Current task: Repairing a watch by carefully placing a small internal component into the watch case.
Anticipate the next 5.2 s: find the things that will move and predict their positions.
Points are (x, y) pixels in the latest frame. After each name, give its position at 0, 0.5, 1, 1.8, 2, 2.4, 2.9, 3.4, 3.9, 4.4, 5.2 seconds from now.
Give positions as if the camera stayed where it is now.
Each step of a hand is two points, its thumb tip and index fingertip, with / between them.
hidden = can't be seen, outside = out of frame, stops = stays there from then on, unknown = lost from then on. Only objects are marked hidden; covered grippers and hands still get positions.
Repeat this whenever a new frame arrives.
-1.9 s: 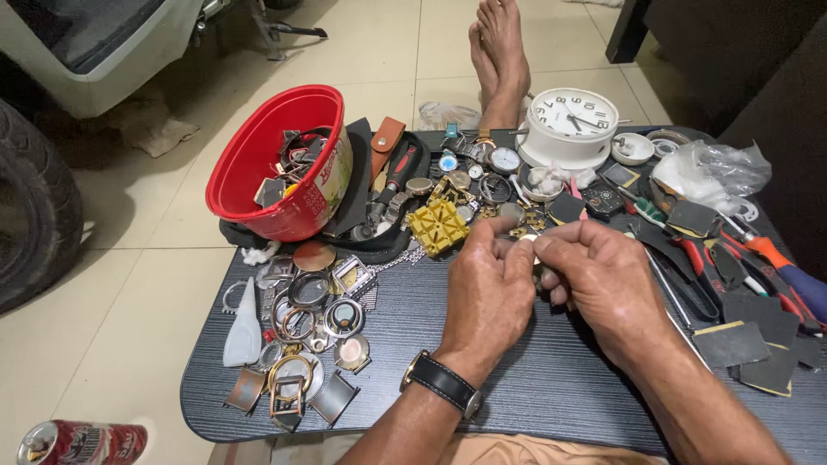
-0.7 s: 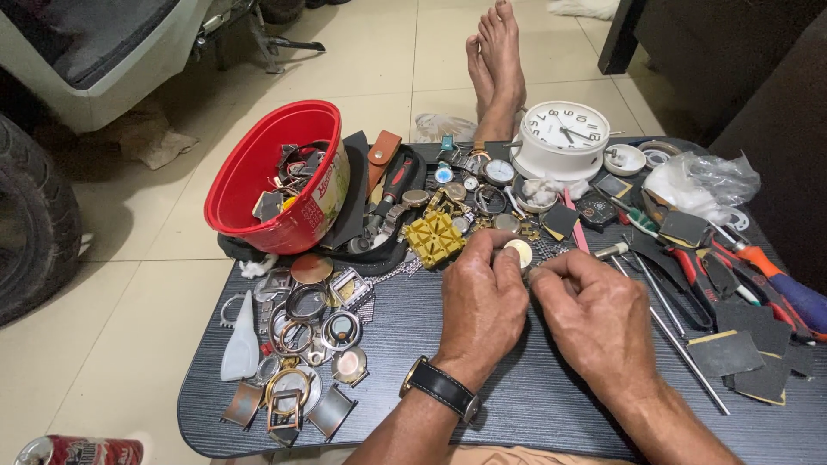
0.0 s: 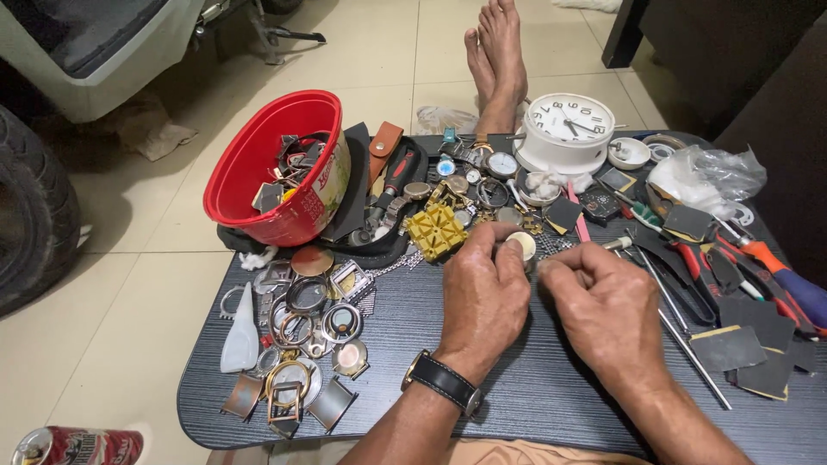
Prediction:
small round cream watch dial: (522, 245) (522, 248) (522, 249) (533, 255) (541, 252) (526, 244) (524, 245) (526, 245) (524, 246) (525, 252) (527, 253)
left hand: (511, 250)/(517, 234) (510, 248)/(525, 237) (508, 248)/(525, 236) (532, 272)/(535, 241) (541, 252)/(540, 267) (518, 250)/(526, 251) (516, 250)/(522, 239) (514, 254)/(523, 239) (512, 247)/(522, 238) (514, 251)/(523, 245) (513, 254)/(523, 243)
right hand: (550, 273)/(549, 279) (547, 273)/(542, 276) (548, 276)/(542, 277) (553, 266)/(545, 255) (565, 258)/(547, 251) (564, 261)/(547, 245) (555, 264)/(551, 262) (548, 267)/(548, 268) (550, 273)/(548, 280) stops

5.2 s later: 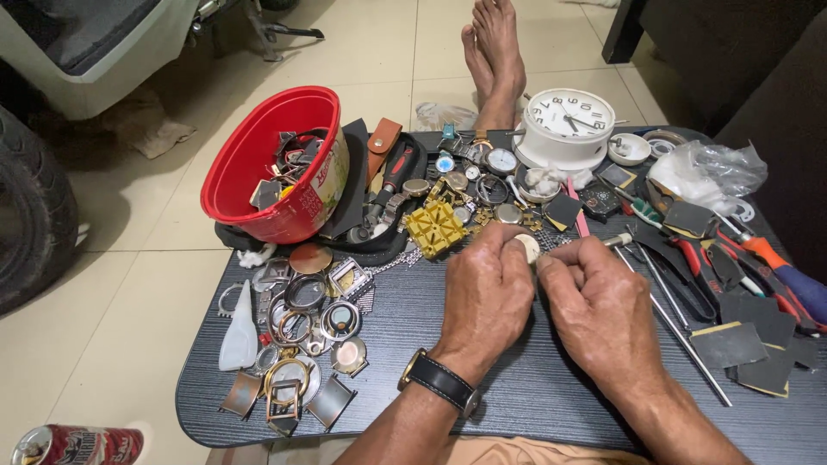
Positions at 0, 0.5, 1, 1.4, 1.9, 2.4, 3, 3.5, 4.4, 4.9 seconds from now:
left hand: (512, 249)/(522, 238) (517, 249)/(527, 241) (510, 243)/(522, 234) (517, 244)/(519, 239) (526, 249)/(532, 251) (516, 252)/(528, 232) (518, 250)/(535, 245) (517, 248)/(522, 240) (519, 254)/(528, 244) (524, 254)/(530, 246)
right hand: (549, 268)/(549, 275) (548, 263)/(550, 272) (551, 269)/(549, 276) (549, 262)/(550, 262) (543, 260)/(543, 271) (543, 265)/(544, 263) (545, 260)/(544, 254) (552, 260)/(564, 249) (545, 262)/(550, 270) (550, 261)/(551, 271)

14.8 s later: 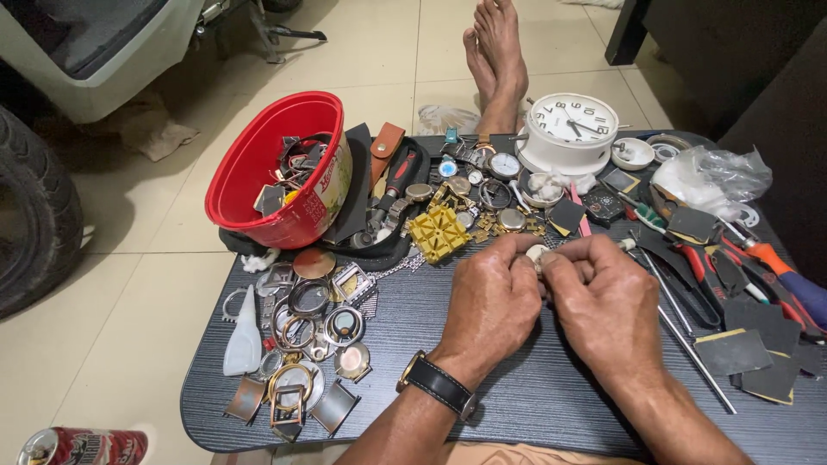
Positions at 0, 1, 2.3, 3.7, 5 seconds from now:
left hand: (524, 265)/(538, 250) (520, 249)/(528, 238) (516, 245)/(531, 233) stops
right hand: (555, 263)/(555, 269) (545, 265)/(547, 269) (546, 256)/(543, 253) stops

